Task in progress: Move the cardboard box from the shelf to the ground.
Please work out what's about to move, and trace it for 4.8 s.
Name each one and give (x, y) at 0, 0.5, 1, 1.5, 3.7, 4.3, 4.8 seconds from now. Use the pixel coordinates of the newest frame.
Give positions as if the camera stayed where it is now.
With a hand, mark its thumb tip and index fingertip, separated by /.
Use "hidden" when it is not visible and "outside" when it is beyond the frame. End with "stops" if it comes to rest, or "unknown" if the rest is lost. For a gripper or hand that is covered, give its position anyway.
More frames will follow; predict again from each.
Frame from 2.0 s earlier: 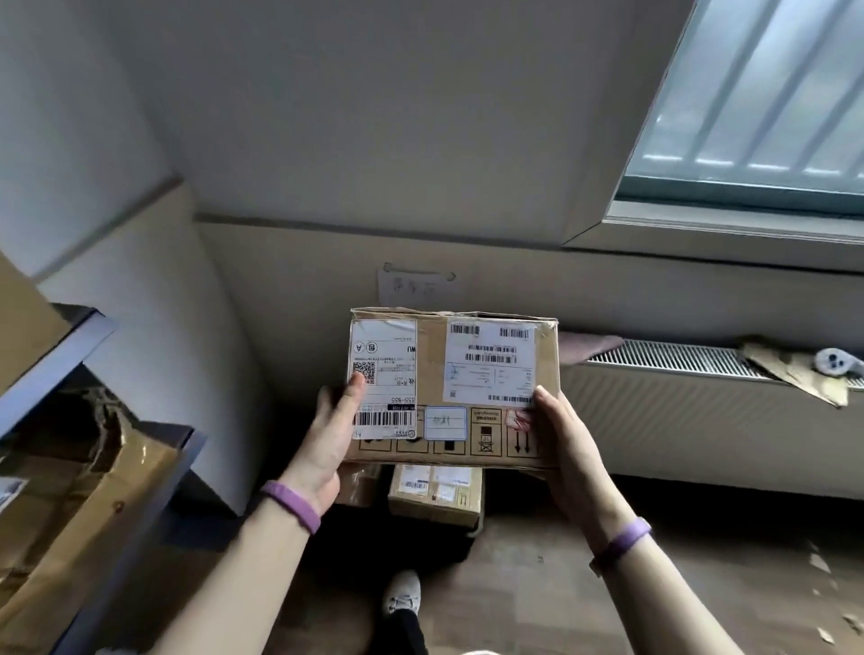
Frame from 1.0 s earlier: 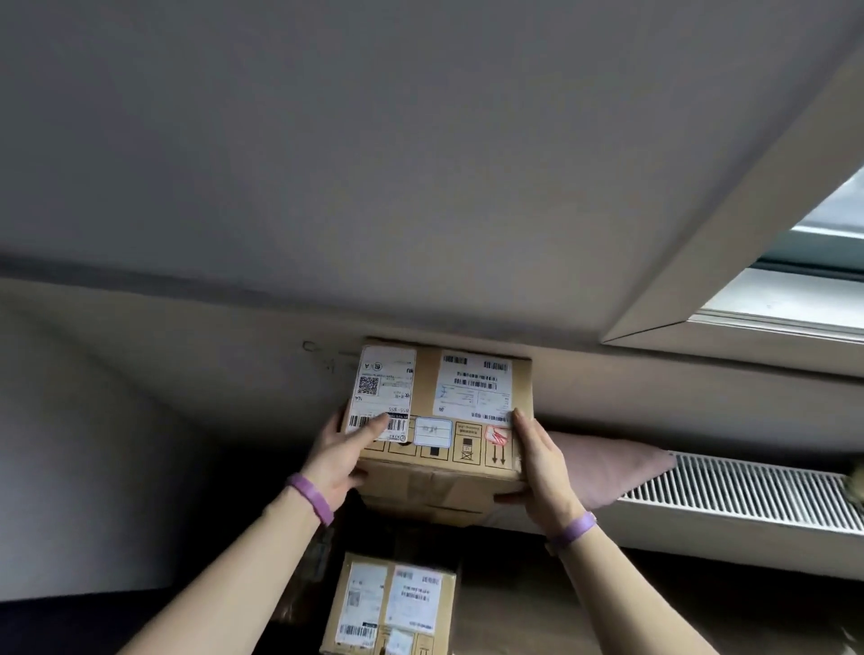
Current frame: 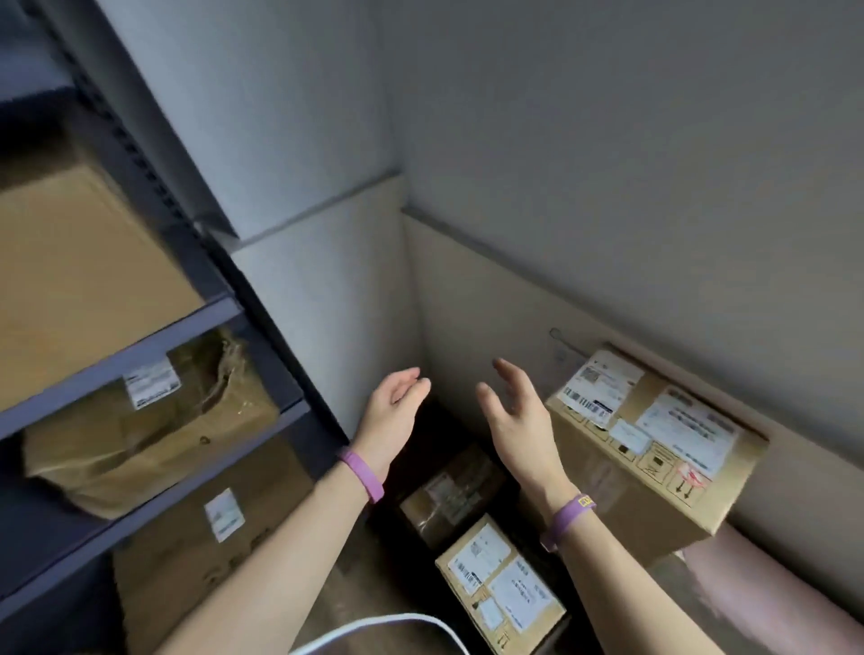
left hand: (429, 382)/(426, 370) outside unknown
right hand: (479, 385)/(490, 358) outside unknown

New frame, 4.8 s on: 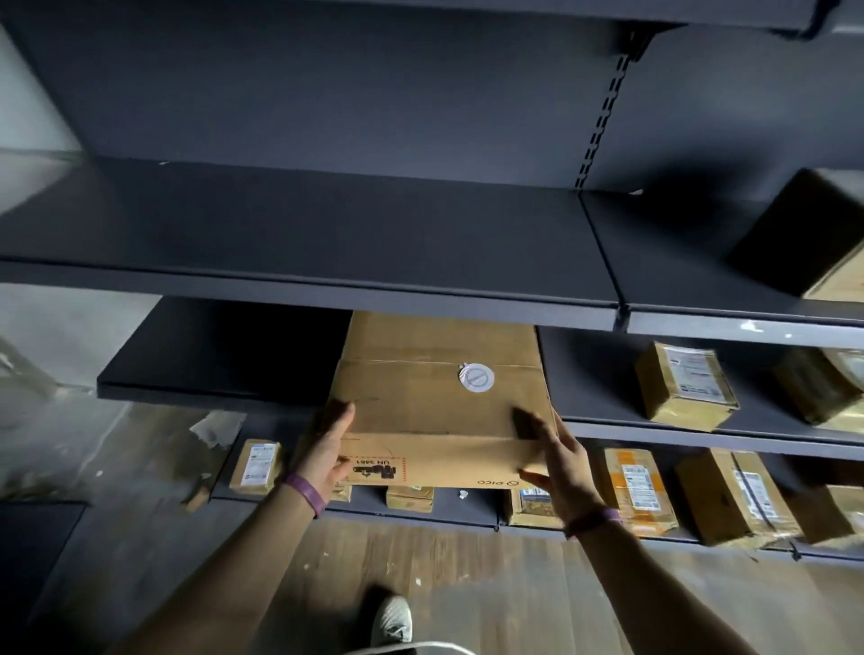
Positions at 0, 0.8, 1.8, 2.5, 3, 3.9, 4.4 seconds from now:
PICO cardboard box: (443, 400) (464, 504) (481, 439) (466, 466) (458, 465) (442, 434) (478, 456)
left hand: (359, 409)/(346, 414) outside/(302, 550) (359, 581)/(353, 522) (332, 597)/(316, 526) (317, 591)/(302, 533) (272, 628)/(317, 562) (430, 634)/(390, 537)
right hand: (531, 413)/(530, 402) (637, 618)/(617, 517) (711, 562)/(669, 514) outside/(700, 548) outside/(740, 577) (658, 529)/(624, 511) (682, 589)/(620, 512)

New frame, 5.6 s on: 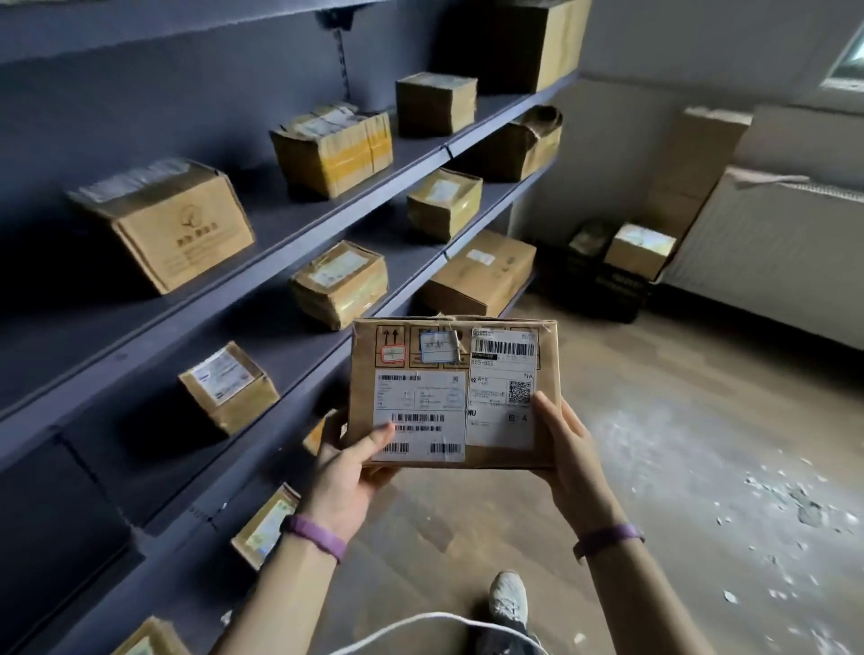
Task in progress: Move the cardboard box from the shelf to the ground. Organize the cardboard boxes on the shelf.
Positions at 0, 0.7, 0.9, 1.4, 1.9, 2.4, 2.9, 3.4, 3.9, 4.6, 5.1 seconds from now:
PICO cardboard box: (454, 393) (625, 232) (634, 207) (666, 154) (709, 132) (708, 127) (690, 145) (680, 171) (684, 168) (696, 159) (696, 159)
left hand: (393, 431)/(386, 413) (572, 237)/(563, 244) (578, 202)/(575, 217) (622, 145)/(623, 160) (668, 131)/(665, 138) (675, 124)/(671, 132) (666, 139)/(662, 147) (658, 161)/(655, 167) (665, 155)/(656, 162) (682, 106)/(675, 110) (658, 81)/(647, 83)
right hand: (529, 396)/(521, 382) (680, 242)/(673, 238) (682, 214)/(676, 212) (705, 165)/(700, 166) (743, 137)/(740, 138) (738, 130)/(734, 134) (718, 140)/(714, 146) (705, 165)/(702, 172) (706, 165)/(709, 169) (703, 117)/(702, 119) (667, 77)/(657, 76)

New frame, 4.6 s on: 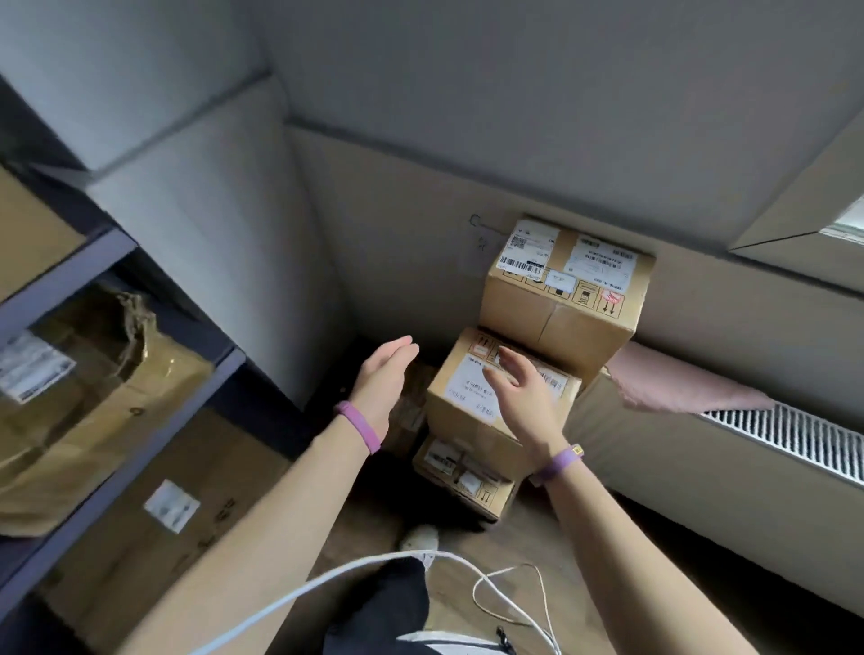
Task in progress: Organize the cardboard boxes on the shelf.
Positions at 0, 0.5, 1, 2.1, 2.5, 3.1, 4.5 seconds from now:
left hand: (417, 348)/(416, 336) (52, 577)/(63, 522) unknown
right hand: (487, 366)/(497, 346) (160, 488)/(168, 428) unknown

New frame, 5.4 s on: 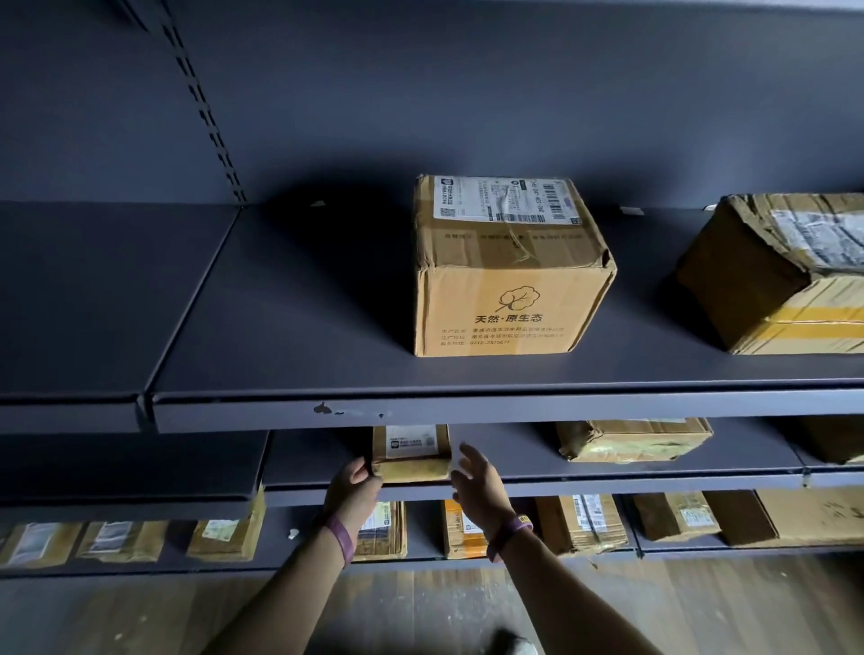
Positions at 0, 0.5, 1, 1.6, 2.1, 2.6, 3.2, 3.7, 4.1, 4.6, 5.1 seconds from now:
small cardboard box with white label: (412, 452) (393, 444) (393, 444) (393, 444) (393, 444) (393, 444) (393, 444) (393, 444) (393, 444) (393, 444) hidden
flat cardboard box with pale tape: (633, 439) (633, 439) (631, 445) (640, 461) (634, 450) (623, 444) (611, 437) stops
flat cardboard box with red-marked label: (834, 436) (834, 436) (834, 436) (834, 436) (834, 436) (834, 436) (834, 436) (857, 442) (860, 437) outside outside
left hand: (377, 483)/(378, 465) (533, 461)/(543, 459) (607, 427)/(609, 428) (613, 515)/(592, 485) (607, 483)/(585, 452) (585, 434)/(590, 433) (814, 456)/(819, 455) outside outside outside outside
right hand: (455, 475)/(453, 446) (638, 457)/(627, 442) (688, 430)/(678, 437) (717, 515)/(719, 496) (709, 489)/(713, 472) (691, 432)/(677, 429) outside outside outside outside outside

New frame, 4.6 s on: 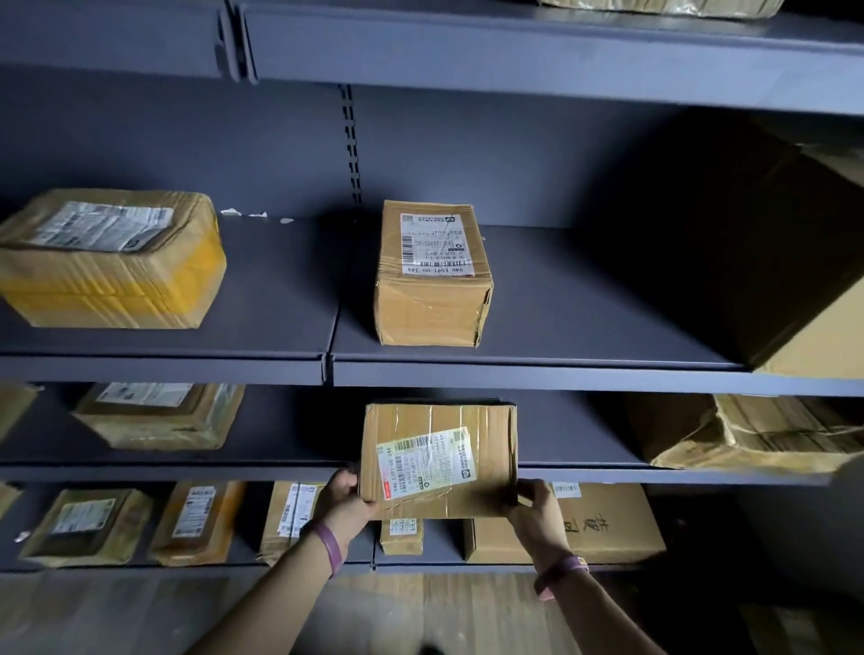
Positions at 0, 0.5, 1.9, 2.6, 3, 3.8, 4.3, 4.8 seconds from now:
flat cardboard box with red-marked label: (439, 459) (435, 427) (437, 418) stops
crushed, torn cardboard box: (749, 432) (749, 432) (749, 432) (761, 434) (791, 475) (809, 453) (772, 431) (818, 432)
left hand: (384, 508)/(374, 491) (386, 427)/(380, 415) (729, 437)/(691, 433) (724, 424)/(732, 421) (755, 544)/(744, 516) (747, 474)/(712, 446) (699, 420)/(682, 407) (711, 431)/(689, 425)
right hand: (511, 514)/(511, 487) (500, 427)/(499, 419) (858, 450)/(857, 474) (854, 439)/(860, 422) outside outside (847, 420)/(840, 403) (793, 439)/(772, 429)

